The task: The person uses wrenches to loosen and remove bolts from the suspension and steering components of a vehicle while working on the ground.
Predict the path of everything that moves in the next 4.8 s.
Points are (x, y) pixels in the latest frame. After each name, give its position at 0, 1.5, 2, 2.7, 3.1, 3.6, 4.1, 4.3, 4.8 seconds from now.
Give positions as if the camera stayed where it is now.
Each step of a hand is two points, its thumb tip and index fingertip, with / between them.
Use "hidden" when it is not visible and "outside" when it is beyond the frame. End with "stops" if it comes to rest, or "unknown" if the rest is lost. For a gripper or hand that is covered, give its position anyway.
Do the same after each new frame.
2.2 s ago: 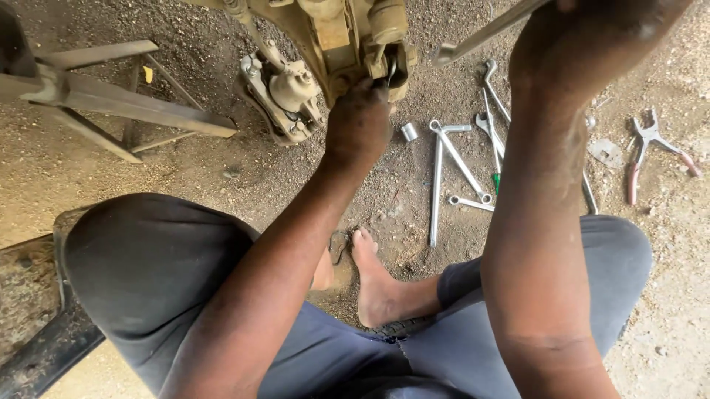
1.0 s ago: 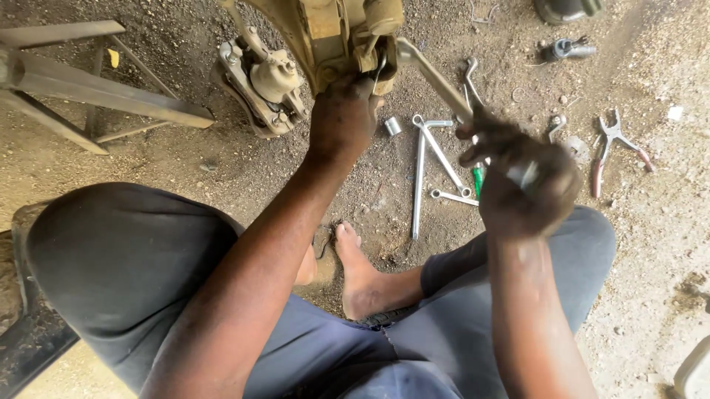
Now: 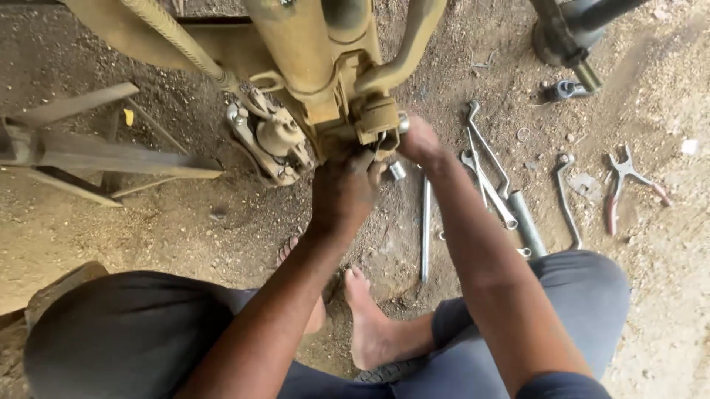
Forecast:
long offset ring wrench: (404, 123) (496, 206) (445, 80) (457, 109) (462, 207) (424, 159) (404, 129) (460, 118) (466, 192)
right hand: (380, 125)/(385, 119) (533, 168)/(527, 169) (615, 5)/(524, 9) (648, 83)/(560, 74) (565, 290)/(539, 274) (431, 180)/(425, 166) (382, 126)/(376, 128) (397, 134)/(396, 132) (532, 239)/(494, 221)

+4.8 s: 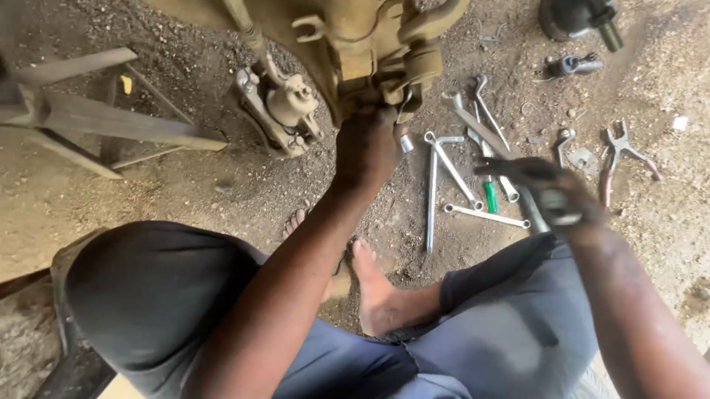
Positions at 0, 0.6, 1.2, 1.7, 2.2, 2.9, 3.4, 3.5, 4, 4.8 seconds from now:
long offset ring wrench: (497, 147) (597, 95) (480, 34) (465, 45) (495, 77) (431, 108) (430, 100) (439, 114) (457, 158) (539, 127)
right hand: (558, 191)/(524, 175) (674, 74)/(634, 94) outside outside (701, 69)/(590, 87) (433, 102)/(425, 95) (402, 99)/(396, 89) (407, 110)/(403, 98) (465, 184)/(448, 173) (606, 99)/(574, 105)

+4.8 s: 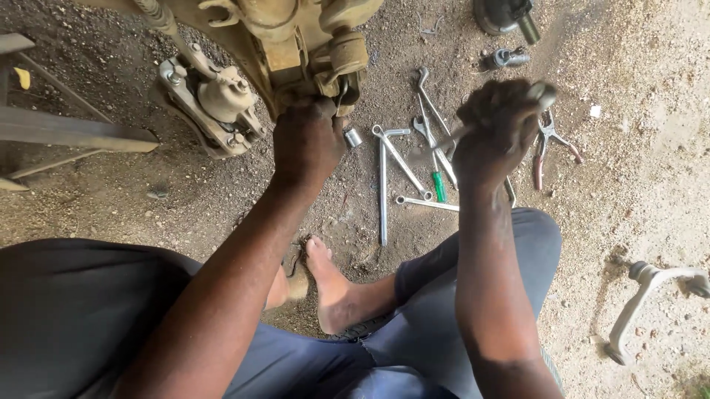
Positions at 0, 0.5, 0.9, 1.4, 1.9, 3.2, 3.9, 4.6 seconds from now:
long offset ring wrench: (477, 125) (466, 111) (455, 95) (433, 65) (432, 126) (357, 83) (444, 104) (456, 104)

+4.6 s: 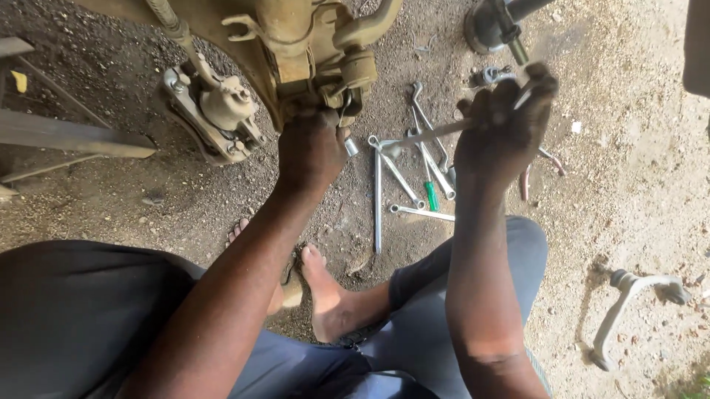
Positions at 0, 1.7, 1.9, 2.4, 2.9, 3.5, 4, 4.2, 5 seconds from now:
long offset ring wrench: (457, 125) (402, 39) (422, 57) (416, 129) (379, 153) (341, 107) (396, 73) (382, 67) (528, 170)
right hand: (562, 97)/(526, 78) outside (577, 37)/(515, 8) (551, 193)/(488, 204) (406, 223)/(400, 200) (325, 116)/(332, 70) (355, 72)/(335, 71) (380, 101)/(379, 87) (550, 192)/(524, 173)

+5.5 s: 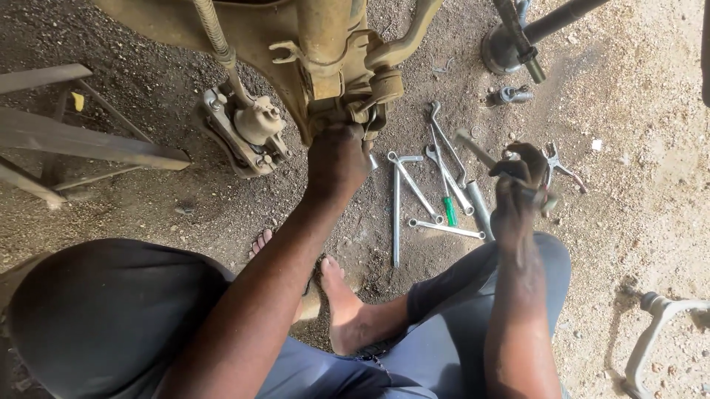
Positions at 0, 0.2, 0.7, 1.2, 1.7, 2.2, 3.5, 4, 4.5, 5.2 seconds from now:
long offset ring wrench: (497, 168) (484, 174) (435, 69) (425, 60) (475, 94) (472, 91) (381, 156) (351, 126) (405, 112) (486, 142)
left hand: (369, 137)/(360, 139) (370, 137)/(360, 141) (367, 140)/(358, 139) (363, 140)/(356, 138) (363, 137)/(357, 136) (359, 136)/(350, 136) (355, 151)/(348, 152) (352, 148)/(347, 146) (350, 146)/(341, 149) (357, 141)/(348, 141)
right hand: (511, 177)/(497, 177) (521, 147)/(504, 160) (533, 23)/(480, 21) outside (573, 101)/(548, 64) (551, 71)/(519, 36) (383, 197)/(387, 191) (341, 126)/(337, 122) (388, 151)/(395, 129) (508, 154)/(482, 152)

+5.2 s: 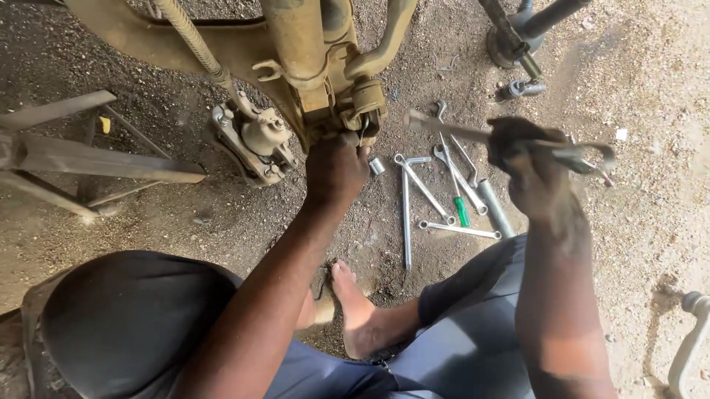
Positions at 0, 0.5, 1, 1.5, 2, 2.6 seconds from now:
long offset ring wrench: (494, 139) (458, 79) (456, 61) (440, 124) (416, 173) (335, 106)
right hand: (516, 149)/(491, 148) (464, 68)/(443, 86) (447, 42)/(439, 65) (510, 118)/(477, 114) (461, 251)/(449, 225) (344, 85)/(338, 73)

